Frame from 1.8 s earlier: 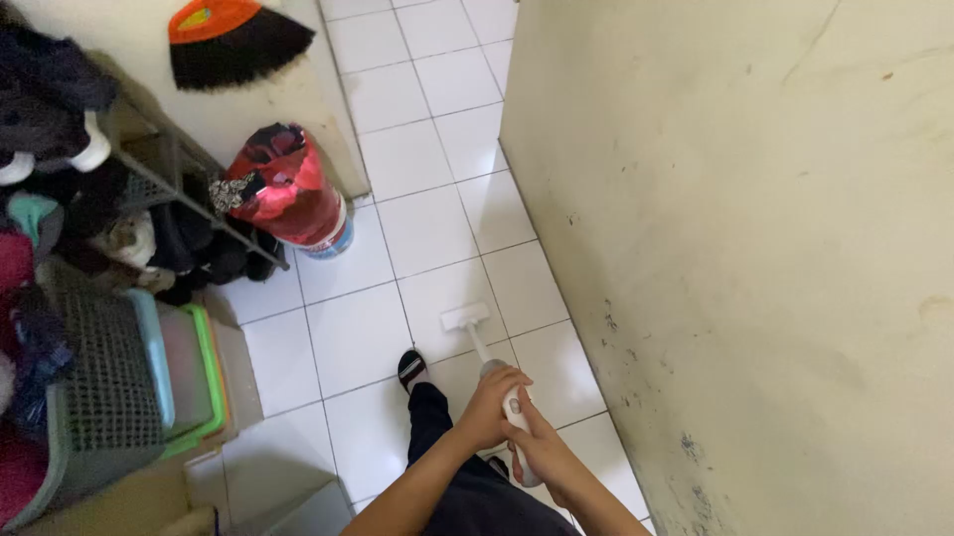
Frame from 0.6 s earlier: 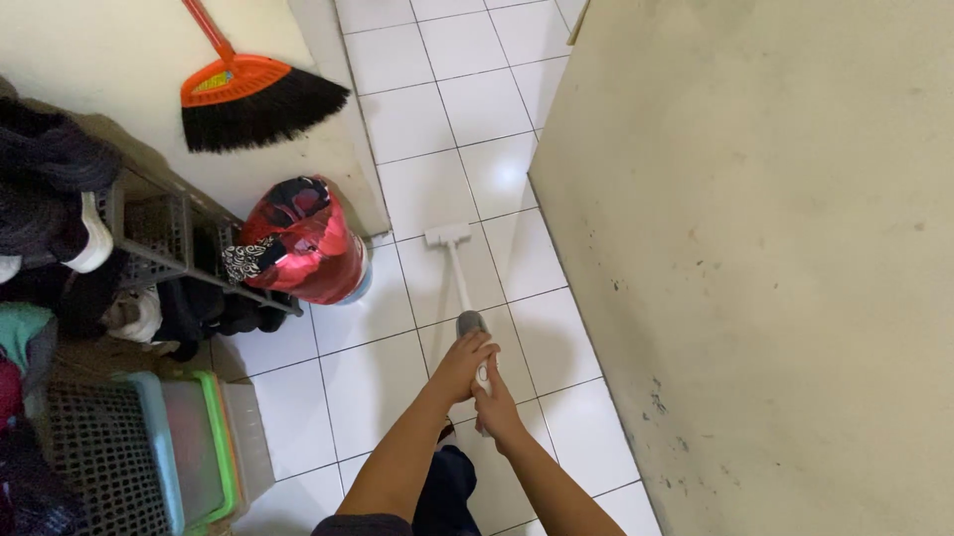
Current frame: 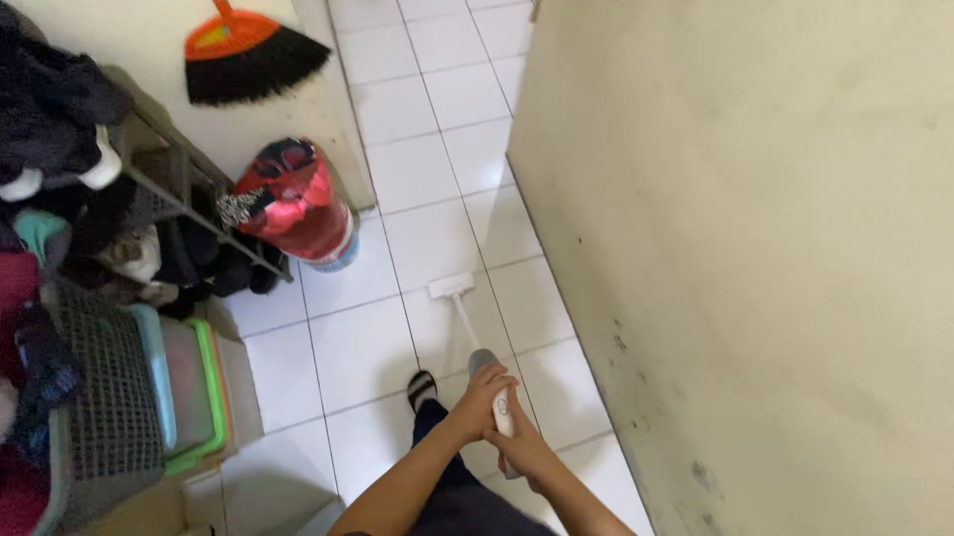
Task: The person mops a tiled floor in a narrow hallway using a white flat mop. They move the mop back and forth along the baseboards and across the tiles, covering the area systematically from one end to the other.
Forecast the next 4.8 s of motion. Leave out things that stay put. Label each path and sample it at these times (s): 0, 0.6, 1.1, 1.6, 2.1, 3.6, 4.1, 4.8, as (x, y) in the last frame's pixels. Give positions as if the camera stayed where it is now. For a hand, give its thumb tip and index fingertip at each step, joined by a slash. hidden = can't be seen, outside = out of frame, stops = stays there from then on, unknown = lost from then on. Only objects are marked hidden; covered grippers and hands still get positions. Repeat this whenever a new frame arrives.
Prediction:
white stick mop with grey canister: (481, 359) (501, 426) (479, 381) (474, 416) (439, 342) (399, 188) (403, 269) (377, 274)
left hand: (506, 414)/(517, 382) (521, 470)/(537, 445) (493, 440)/(511, 406) (499, 477)/(518, 435) (459, 398)/(475, 366) (411, 227)/(422, 204) (414, 279)/(420, 284) (390, 288)/(402, 289)
right hand: (489, 435)/(513, 385) (519, 517)/(527, 455) (485, 452)/(501, 410) (494, 489)/(503, 434) (446, 404)/(458, 361) (394, 219)/(408, 202) (392, 314)/(414, 287) (370, 315)/(388, 292)

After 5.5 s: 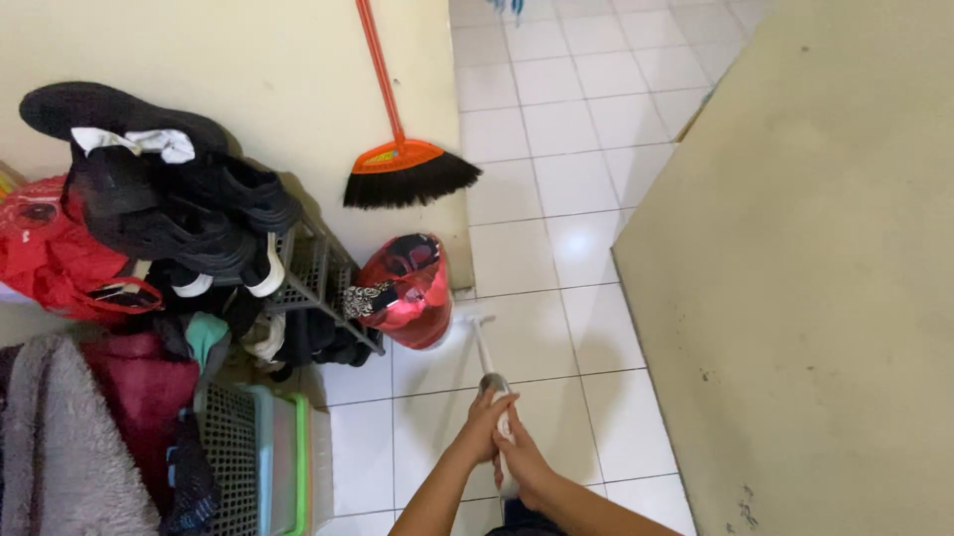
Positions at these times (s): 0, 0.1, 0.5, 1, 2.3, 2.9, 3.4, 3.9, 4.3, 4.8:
white stick mop with grey canister: (492, 383) (491, 404) (496, 476) (497, 466) outside outside outside outside outside outside
left hand: (512, 396)/(502, 385) (510, 452)/(521, 419) (515, 523)/(529, 487) (521, 486)/(507, 465) outside outside outside outside outside outside
right hand: (495, 432)/(511, 406) (496, 460)/(510, 425) outside/(515, 501) outside/(516, 493) outside outside outside outside outside outside

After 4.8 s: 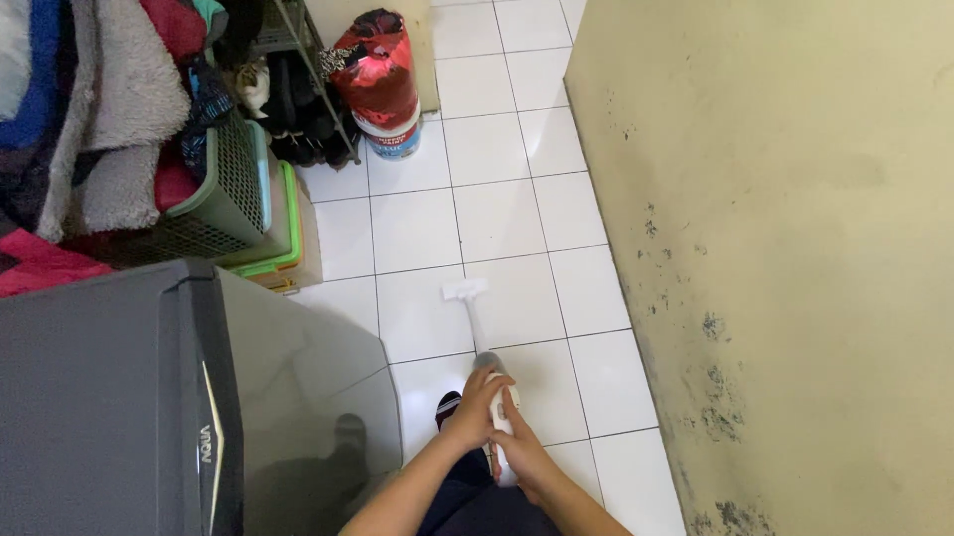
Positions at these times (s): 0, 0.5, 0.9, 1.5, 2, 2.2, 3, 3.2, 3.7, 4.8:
white stick mop with grey canister: (486, 360) (468, 322) (475, 345) (491, 485) (471, 385) (463, 353) (449, 467) (435, 452) (405, 352) (475, 444)
left hand: (504, 420)/(513, 386) (482, 374)/(492, 351) (486, 405)/(500, 376) outside/(522, 497) (493, 437)/(504, 405) (477, 407)/(490, 375) (476, 505)/(479, 465) (459, 462)/(461, 444) (445, 387)/(442, 361) (492, 503)/(503, 457)
right hand: (490, 433)/(507, 389) (466, 385)/(481, 353) (474, 418)/(492, 377) outside/(514, 514) (481, 454)/(493, 413) (464, 414)/(481, 381) outside/(464, 486) (444, 515)/(457, 469) (414, 406)/(429, 373) (484, 527)/(492, 476)

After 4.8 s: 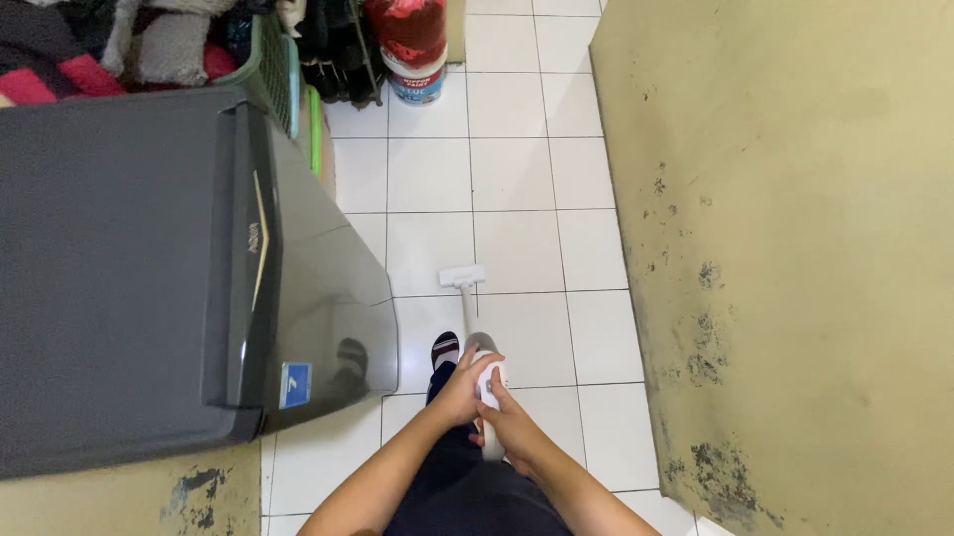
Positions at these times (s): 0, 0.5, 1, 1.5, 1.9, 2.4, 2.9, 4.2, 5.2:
white stick mop with grey canister: (479, 341) (471, 258) (505, 299) (521, 337) (508, 283) (515, 268) (553, 348) (547, 290) (551, 303)
left hand: (489, 400)/(503, 361) (473, 314)/(492, 285) (505, 367)/(528, 322) (520, 400)/(541, 356) (500, 345)/(525, 309) (514, 339)/(535, 294) (554, 412)/(575, 359) (553, 358)/(571, 316) (553, 373)/(571, 326)
right hand: (482, 405)/(493, 369) (472, 306)/(486, 285) (508, 351)/(524, 326) (522, 404)/(533, 367) (503, 333)/(518, 309) (518, 313)/(535, 297) (561, 403)/(570, 374) (559, 343)/(566, 317) (556, 363)/(556, 332)

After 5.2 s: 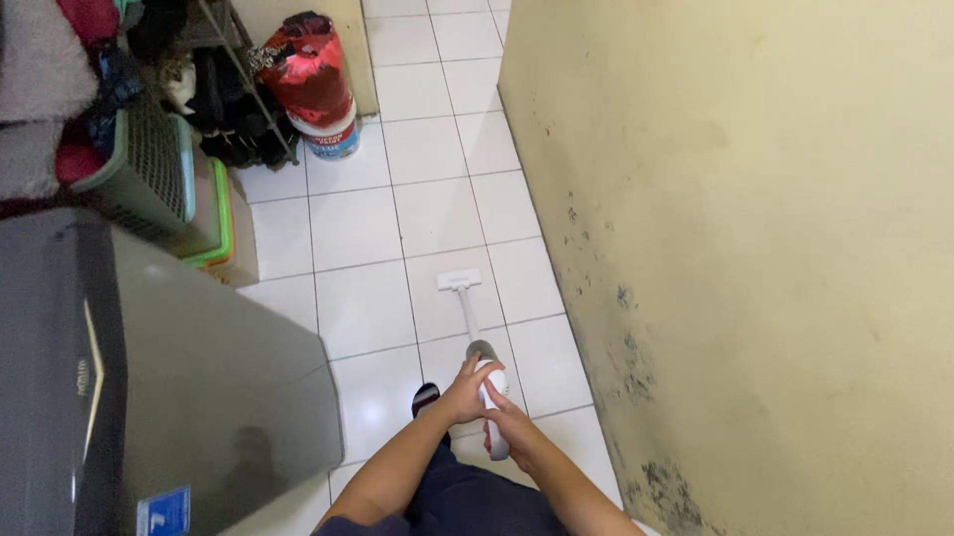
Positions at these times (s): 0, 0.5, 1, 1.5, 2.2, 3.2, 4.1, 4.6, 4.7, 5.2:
white stick mop with grey canister: (479, 348) (474, 315) (524, 381) (526, 360) (522, 308) (557, 346) (576, 333) (599, 366) (590, 354) (560, 292)
left hand: (491, 418)/(504, 366) (480, 382)/(495, 334) (538, 435)/(544, 391) (541, 419)/(548, 375) (534, 367)/(545, 330) (574, 406)/(576, 366) (595, 397)/(600, 352) (616, 425)/(624, 383) (605, 413)/(614, 373) (576, 353)/(582, 315)
right hand: (484, 412)/(484, 378) (474, 367)/(482, 346) (530, 432)/(535, 406) (540, 425)/(548, 391) (536, 362)/(548, 339) (574, 419)/(577, 380) (600, 404)/(608, 367) (625, 431)/(623, 397) (615, 419)/(612, 387) (577, 349)/(581, 322)

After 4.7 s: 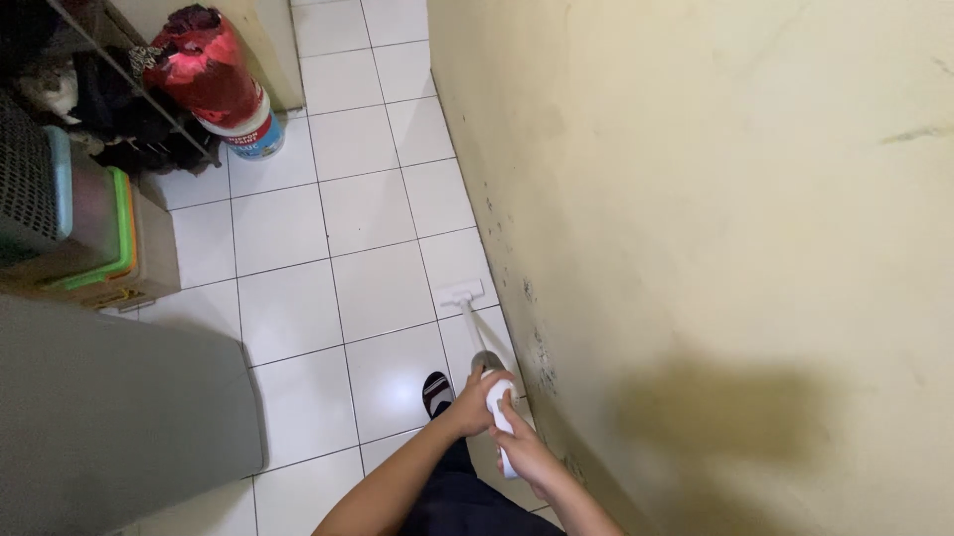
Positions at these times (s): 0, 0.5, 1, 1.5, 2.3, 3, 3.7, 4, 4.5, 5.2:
white stick mop with grey canister: (484, 360) (469, 294) (483, 324) (519, 391) (496, 306) (459, 198) (429, 104) (419, 73) (425, 60) (436, 127)
left hand: (503, 418)/(514, 377) (487, 355)/(494, 316) (505, 383)/(513, 346) (545, 448)/(553, 407) (510, 358)/(519, 317) (470, 249)/(479, 207) (437, 144)/(447, 112) (422, 119)/(436, 89) (432, 114)/(443, 81) (450, 168)/(460, 143)
right hand: (494, 430)/(502, 394) (474, 354)/(485, 324) (496, 394)/(503, 358) (536, 459)/(544, 425) (508, 365)/(515, 334) (464, 239)/(473, 221) (432, 129)/(442, 126) (422, 93)/(432, 90) (424, 76)/(437, 74) (435, 154)/(452, 144)

